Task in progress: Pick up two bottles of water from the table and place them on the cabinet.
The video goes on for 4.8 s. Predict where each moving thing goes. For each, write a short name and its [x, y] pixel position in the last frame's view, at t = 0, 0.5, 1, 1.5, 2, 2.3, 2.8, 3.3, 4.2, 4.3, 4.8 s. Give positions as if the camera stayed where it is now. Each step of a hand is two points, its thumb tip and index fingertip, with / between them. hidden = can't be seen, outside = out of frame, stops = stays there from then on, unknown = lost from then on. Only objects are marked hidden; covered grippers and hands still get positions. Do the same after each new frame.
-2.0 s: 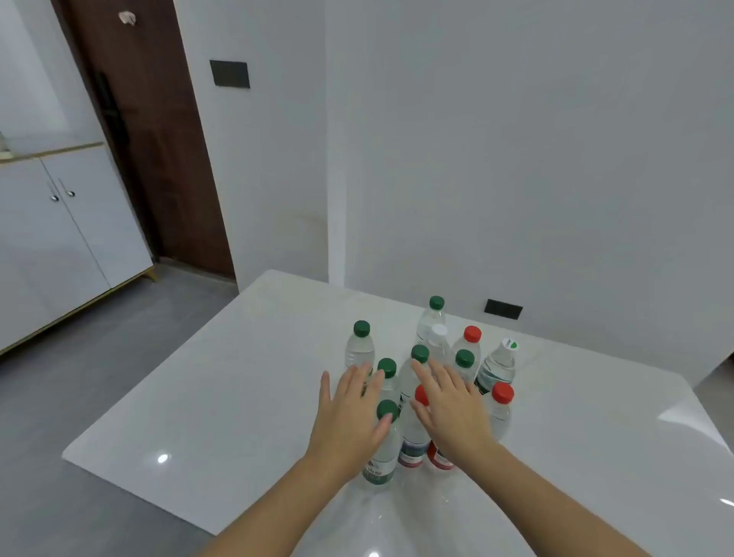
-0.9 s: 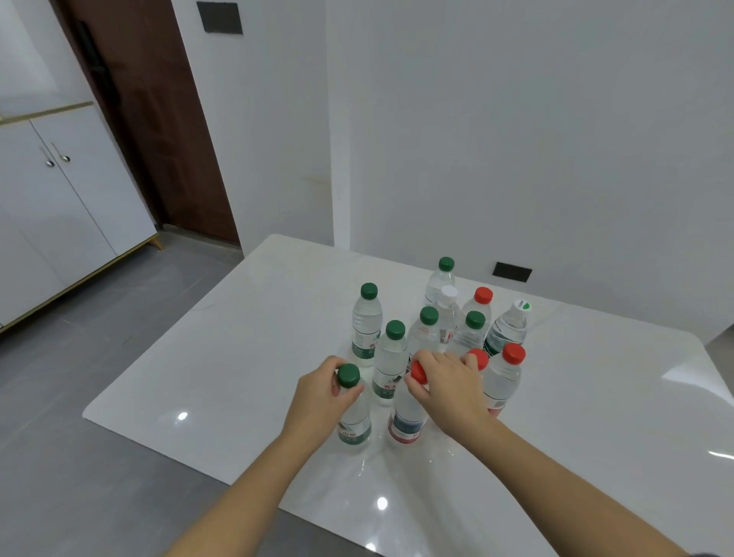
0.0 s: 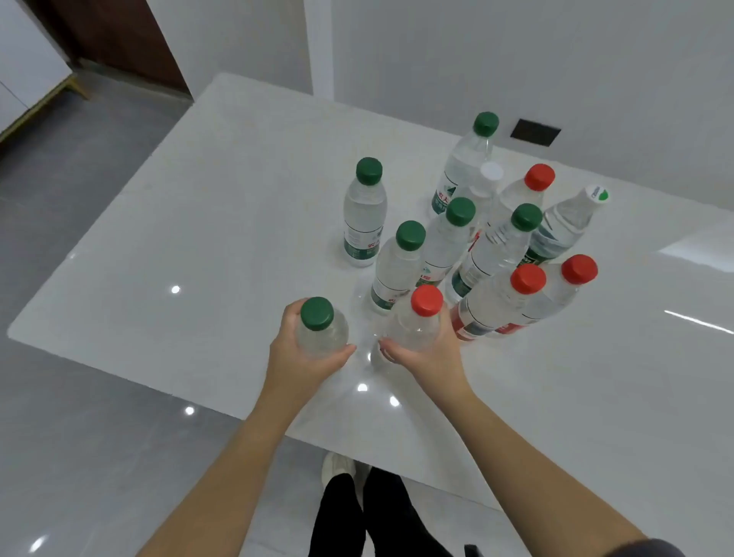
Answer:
green-capped water bottle: [321, 331] [322, 342] [300, 305] [70, 247] outside hidden outside outside outside outside outside
red-capped water bottle: [412, 324] [411, 332] [413, 270] [355, 146] outside outside outside outside outside outside outside
left hand: [355, 347]/[323, 306] [354, 355]/[325, 344] [343, 349]/[308, 322] [236, 337]/[163, 312] outside outside outside outside outside outside outside
right hand: [376, 342]/[409, 300] [375, 356]/[393, 333] [371, 332]/[387, 301] [301, 308]/[334, 214] outside outside outside outside outside outside outside

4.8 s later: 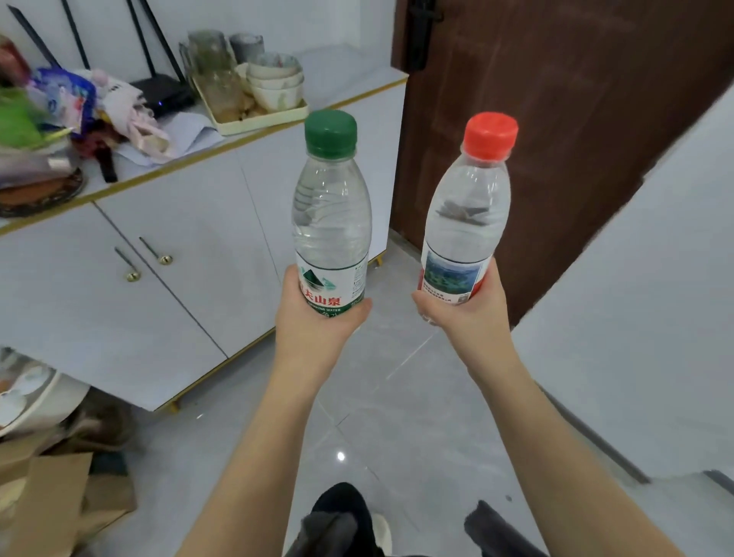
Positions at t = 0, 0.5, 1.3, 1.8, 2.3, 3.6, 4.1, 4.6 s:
green-capped water bottle: [331, 222] [383, 80] [366, 19] [347, 21] [335, 27] [322, 5] stops
red-capped water bottle: [464, 218] [454, 89] [407, 23] [372, 21] [363, 19] outside stops
left hand: [369, 301]/[332, 270] [399, 149]/[376, 124] [381, 68]/[363, 57] [361, 63]/[343, 52] [352, 67]/[333, 61] [334, 43]/[319, 38] stops
right hand: [414, 295]/[448, 254] [420, 156]/[447, 128] [393, 73]/[403, 54] [365, 68]/[369, 51] [355, 66]/[363, 49] [342, 43]/[352, 39] [341, 41]/[347, 42] [342, 44]/[346, 44]

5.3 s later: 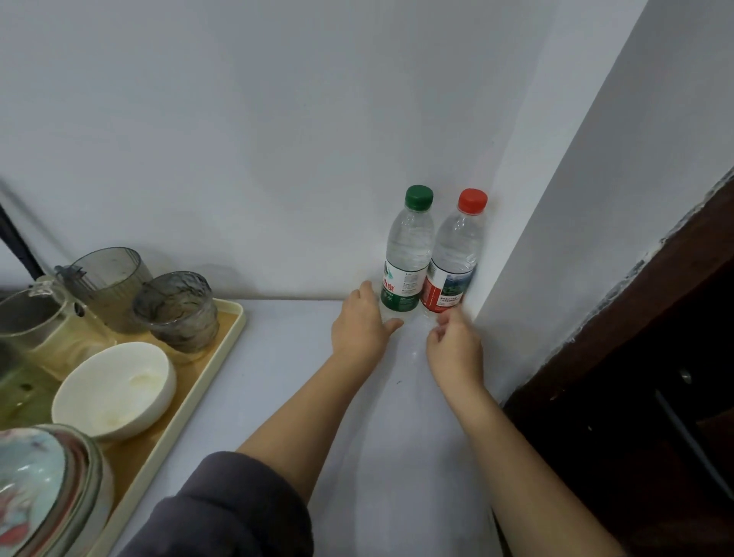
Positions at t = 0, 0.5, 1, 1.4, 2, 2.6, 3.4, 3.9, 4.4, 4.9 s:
left hand: [400, 318]/[370, 288] [294, 424]/[230, 377] outside unknown
right hand: [437, 331]/[438, 322] [307, 405]/[311, 344] outside unknown

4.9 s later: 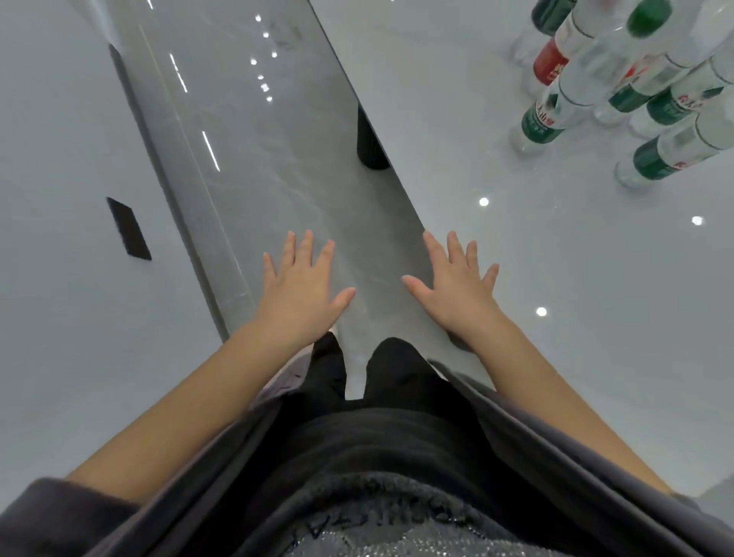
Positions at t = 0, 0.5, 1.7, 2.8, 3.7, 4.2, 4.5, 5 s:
white-capped water bottle with dark green label: [546, 21] [546, 21] [561, 31] [407, 296] hidden hidden hidden hidden
green-capped water bottle: [583, 85] [583, 85] [559, 104] [350, 371] hidden hidden hidden hidden
left hand: [350, 281]/[325, 234] [413, 157]/[413, 117] [543, 39]/[560, 18] [356, 290]/[380, 289] unknown
right hand: [406, 273]/[430, 229] [484, 156]/[530, 154] [508, 112]/[518, 127] [338, 329]/[349, 351] unknown

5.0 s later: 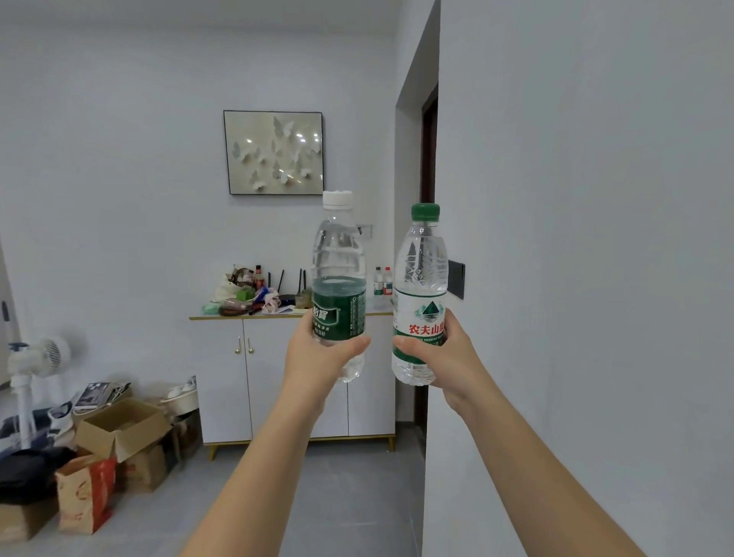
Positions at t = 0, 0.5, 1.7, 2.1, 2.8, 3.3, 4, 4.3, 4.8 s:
white-capped water bottle with dark green label: [338, 287] [339, 271] [338, 283] [347, 285] [356, 295] [363, 305] [360, 306] [360, 303] [360, 298]
green-capped water bottle: [420, 295] [401, 277] [377, 286] [384, 289] [384, 295] [384, 302] [378, 300] [375, 298] [372, 294]
left hand: [371, 338]/[347, 305] [363, 298]/[344, 276] [343, 287]/[334, 279] [356, 287]/[347, 279] [365, 291]/[357, 285] [365, 298]/[359, 293] stops
right hand: [392, 339]/[414, 306] [379, 298]/[395, 277] [355, 291]/[363, 278] [368, 291]/[375, 280] [373, 295]/[379, 286] [370, 298]/[377, 292] stops

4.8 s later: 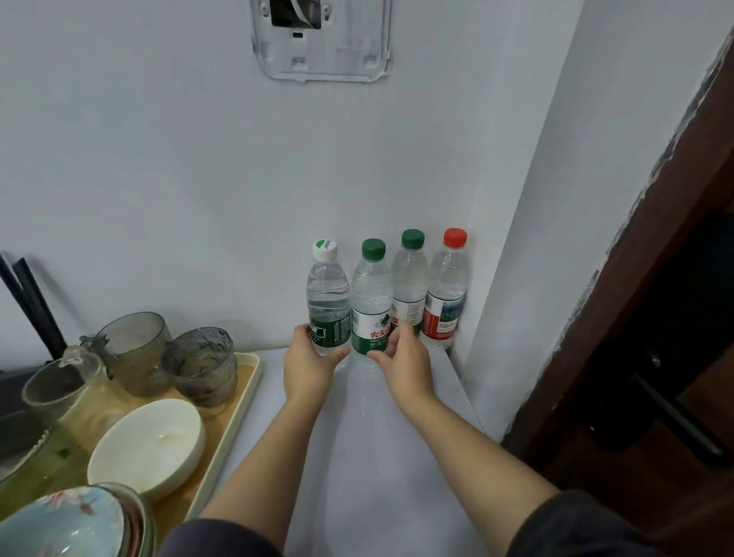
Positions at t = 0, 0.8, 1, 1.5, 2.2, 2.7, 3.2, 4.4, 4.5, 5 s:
left hand: [348, 347]/[317, 329] [344, 341]/[313, 321] [344, 368]/[293, 342] [407, 512]/[353, 460] outside unknown
right hand: [370, 354]/[391, 346] [362, 345]/[376, 346] [388, 367]/[402, 347] [429, 514]/[434, 442] outside unknown

